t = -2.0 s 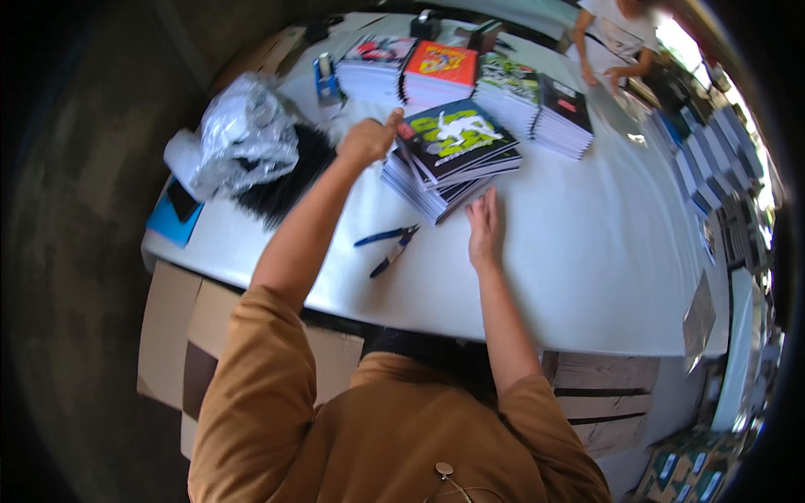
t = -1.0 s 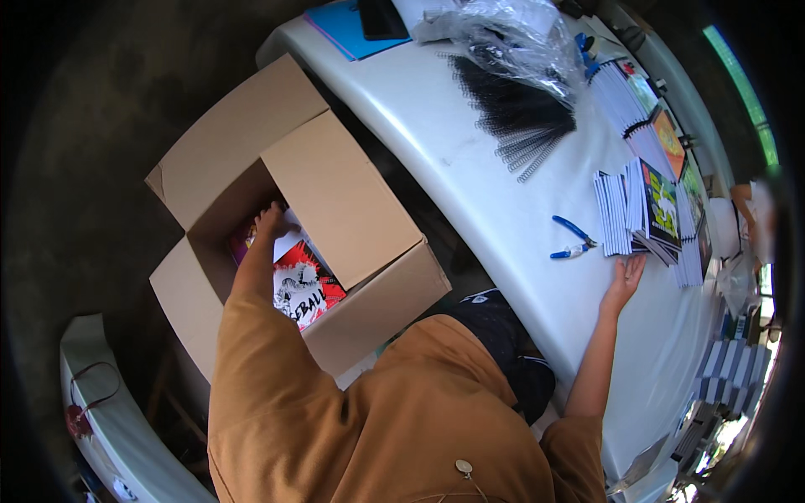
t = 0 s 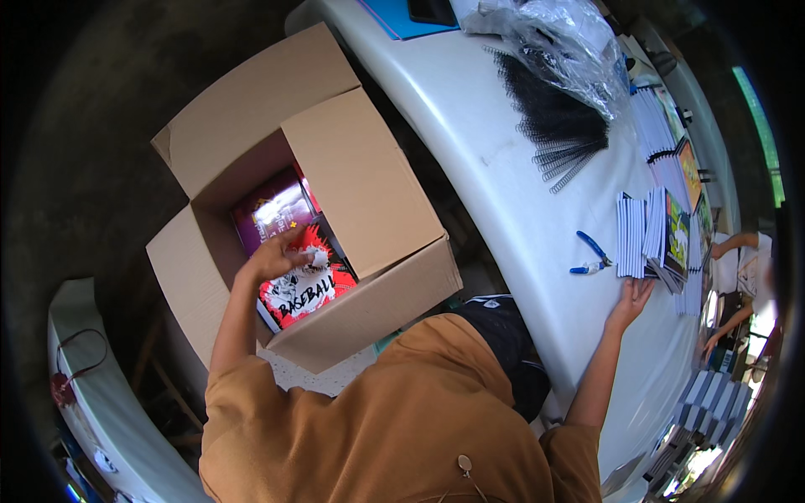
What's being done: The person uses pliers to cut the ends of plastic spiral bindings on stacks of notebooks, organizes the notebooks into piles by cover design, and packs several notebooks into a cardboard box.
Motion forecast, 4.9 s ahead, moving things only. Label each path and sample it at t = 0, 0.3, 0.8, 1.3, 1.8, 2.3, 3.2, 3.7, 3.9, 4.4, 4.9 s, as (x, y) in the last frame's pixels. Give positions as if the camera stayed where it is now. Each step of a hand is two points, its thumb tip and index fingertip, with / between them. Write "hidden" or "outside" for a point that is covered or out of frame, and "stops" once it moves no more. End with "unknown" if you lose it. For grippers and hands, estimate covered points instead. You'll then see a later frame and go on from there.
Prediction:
dark blue badminton notebook with green lettering: (677, 233) (677, 233) (677, 233) (677, 233) (677, 233) (676, 238) (602, 356) (604, 352) (601, 349) (605, 356) (609, 363)
black plastic spiral coil: hidden hidden hidden hidden hidden hidden hidden hidden (597, 158) (639, 294) (644, 296)
right hand: (629, 279)/(651, 278) (630, 279)/(651, 279) (631, 280)/(653, 279) (631, 279)/(653, 277) (610, 309)/(632, 299) (604, 351)/(624, 344) (601, 384)/(611, 378) (607, 383)/(619, 376) (606, 381)/(616, 374) (608, 384)/(620, 377) (608, 389)/(619, 380)

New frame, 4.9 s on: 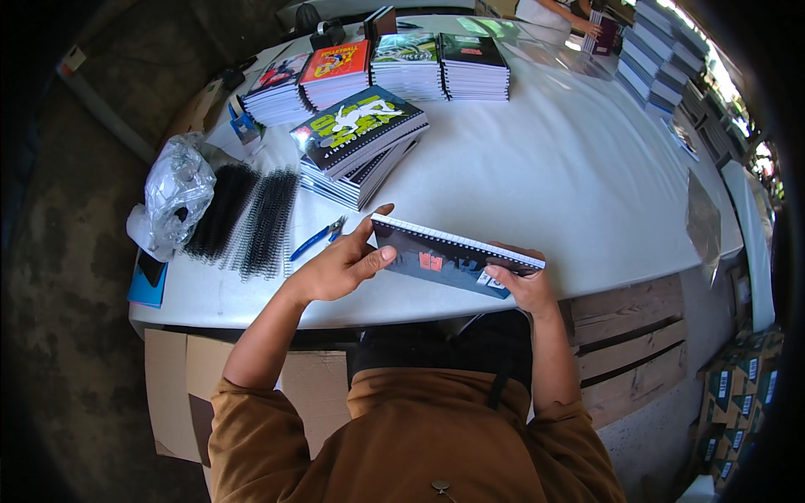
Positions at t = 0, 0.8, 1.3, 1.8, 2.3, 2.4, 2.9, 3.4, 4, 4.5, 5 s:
dark blue badminton notebook with green lettering: (453, 258) (456, 258) (450, 268) (440, 273) (439, 294) (434, 296) (434, 303) (419, 286) (415, 271) (399, 276) (408, 266)
black plastic spiral coil: (333, 221) (324, 219) (329, 212) (328, 210) (320, 221) (353, 243) (378, 263) (377, 254) (384, 248) (424, 284) (400, 256)
left hand: (390, 248)/(391, 222) (374, 230)/(373, 218) (374, 234)/(379, 214) (399, 262)/(371, 197) (409, 330)/(392, 269) (407, 317)/(372, 246) (412, 292)/(338, 225) (435, 336)/(433, 295) (436, 371)/(430, 318) (422, 374)/(401, 287) (448, 382)/(458, 326)
right hand: (490, 269)/(487, 247) (491, 270)/(485, 249) (488, 274)/(482, 255) (482, 285)/(471, 263) (464, 306)/(459, 284) (465, 308)/(455, 289) (457, 308)/(449, 286) (452, 301)/(445, 277) (449, 302)/(447, 266) (417, 309)/(416, 282) (428, 302)/(428, 264)

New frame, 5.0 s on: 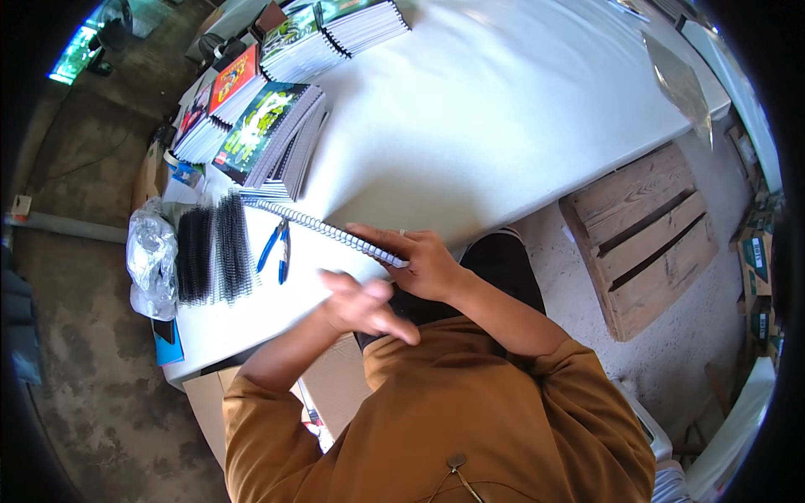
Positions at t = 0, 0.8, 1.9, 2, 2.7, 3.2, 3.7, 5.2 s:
dark blue badminton notebook with green lettering: (340, 236) (325, 263) (353, 281) (349, 268) (349, 247) (424, 202) (429, 197) (442, 228)
black plastic spiral coil: (324, 230) (325, 245) (339, 239) (340, 232) (357, 214) (431, 152) (453, 171) (460, 183)
left hand: (421, 339)/(379, 284) (392, 247)/(395, 231) (399, 227)/(328, 160) (415, 258)/(314, 167) (463, 325)/(422, 229) (325, 186)/(335, 174) (397, 212)/(381, 197) (366, 209)/(372, 190)
right hand: (375, 263)/(353, 227) (374, 261)/(368, 243) (360, 260)/(355, 230) (366, 261)/(355, 222) (400, 242)/(390, 208) (483, 162)/(489, 127) (418, 199)/(426, 176) (398, 209)/(412, 189)

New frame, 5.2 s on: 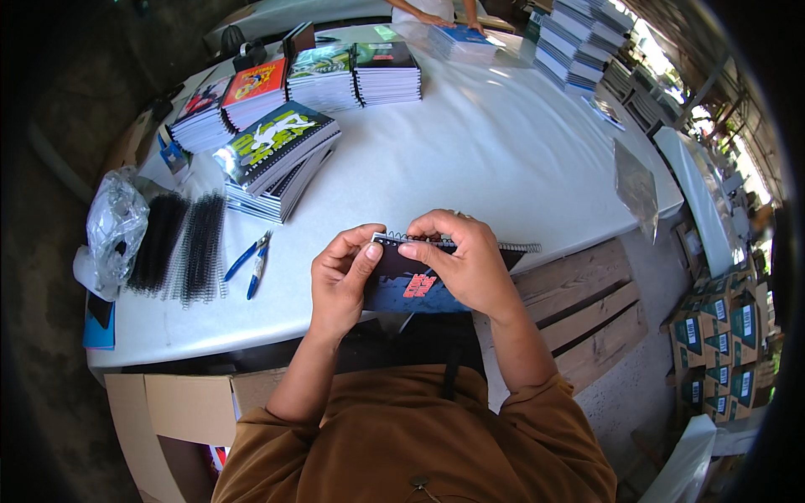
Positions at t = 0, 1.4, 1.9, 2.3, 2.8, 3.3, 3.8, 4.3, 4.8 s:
dark blue badminton notebook with green lettering: (434, 277) (355, 253) (367, 238) (369, 245) (377, 276) (439, 151) (437, 192) stops
dark blue badminton notebook with green lettering: (274, 142) (274, 142) (274, 142) (274, 142) (274, 142) (274, 142) (269, 136) (362, 220) (376, 257)
black plastic spiral coil: (459, 243) (322, 211) (335, 194) (331, 200) (342, 240) (452, 124) (426, 219) stops
left hand: (375, 247)/(380, 232) (362, 206)/(367, 182) (384, 195)/(387, 179) (378, 200)/(380, 195) (362, 210)/(358, 203) (359, 175)/(373, 156) (286, 154)/(279, 133) (315, 241)/(316, 214) (318, 278)/(319, 253)
right hand: (404, 253)/(418, 239) (388, 230)/(381, 222) (389, 212)/(382, 213) (399, 210)/(388, 226) (374, 229)/(365, 235) (490, 187)/(482, 179) (492, 237)/(488, 210) (395, 273)/(392, 252) (414, 258)/(404, 239)

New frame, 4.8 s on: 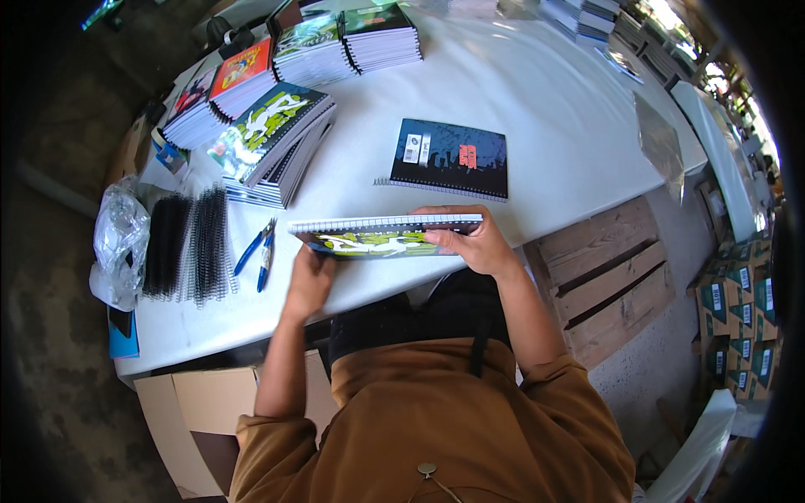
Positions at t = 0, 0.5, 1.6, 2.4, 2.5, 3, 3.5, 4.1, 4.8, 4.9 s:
dark blue badminton notebook with green lettering: (384, 236) (377, 238) (376, 250) (371, 260) (371, 259) (372, 262) (364, 276) (376, 282) (370, 270) (358, 279)
black plastic spiral coil: hidden (190, 225) (262, 230) (249, 235) (247, 236) (245, 227) (257, 242) (297, 254) (309, 233) (301, 249)
left hand: (329, 260)/(327, 234) (195, 213)/(194, 216) (304, 239)/(301, 213) (293, 244)/(289, 226) (293, 239)/(291, 218) (330, 249)/(293, 181) (347, 292)/(284, 243) (381, 306)/(329, 264) (401, 329)/(364, 259) (383, 332)/(353, 268)
right hand: (425, 236)/(412, 215) (428, 223)/(417, 201) (436, 238)/(426, 221) (430, 254)/(415, 238) (430, 253)/(415, 237) (431, 260)/(410, 240) (418, 276)/(403, 258) (407, 289)/(395, 267) (397, 286)/(383, 261) (397, 285)/(378, 261)

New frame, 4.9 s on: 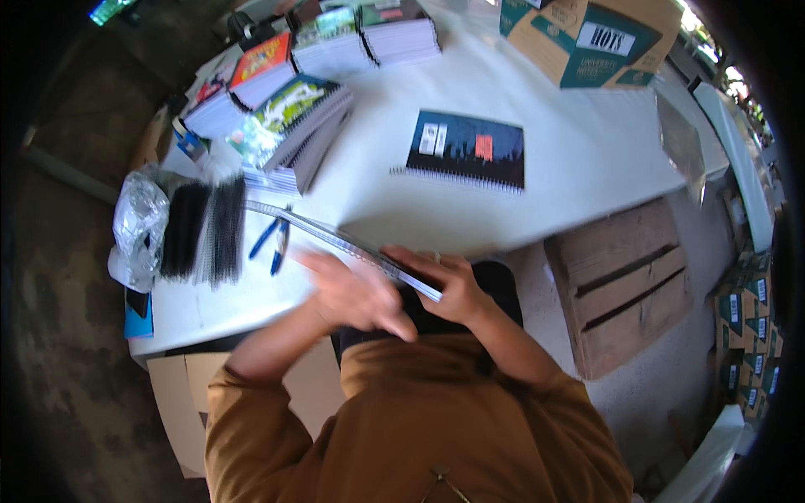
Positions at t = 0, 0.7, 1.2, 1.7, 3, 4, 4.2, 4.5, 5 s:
dark blue badminton notebook with green lettering: (367, 255) (360, 247) (426, 137) (471, 142) (492, 135) (494, 134) (466, 126) (451, 121) (413, 108)
black plastic spiral coil: (321, 231) (351, 228) (476, 97) (479, 112) (463, 153) (516, 106) (513, 94) (501, 93) (450, 71)
left hand: (396, 319)/(369, 252) (431, 259)/(441, 234) (392, 170)/(370, 158) (473, 172)/(470, 152) (444, 159)/(439, 140) (441, 148)/(417, 125) (444, 156)/(451, 143) (433, 146)/(440, 142) (399, 128)/(405, 120)
right hand: (411, 271)/(392, 244) (405, 261)/(401, 247) (496, 180)/(490, 152) (508, 179)/(538, 163) (497, 185)/(525, 159) (550, 175)/(552, 162) (550, 178)/(550, 163) (527, 176)/(525, 160) (506, 192)/(503, 179)

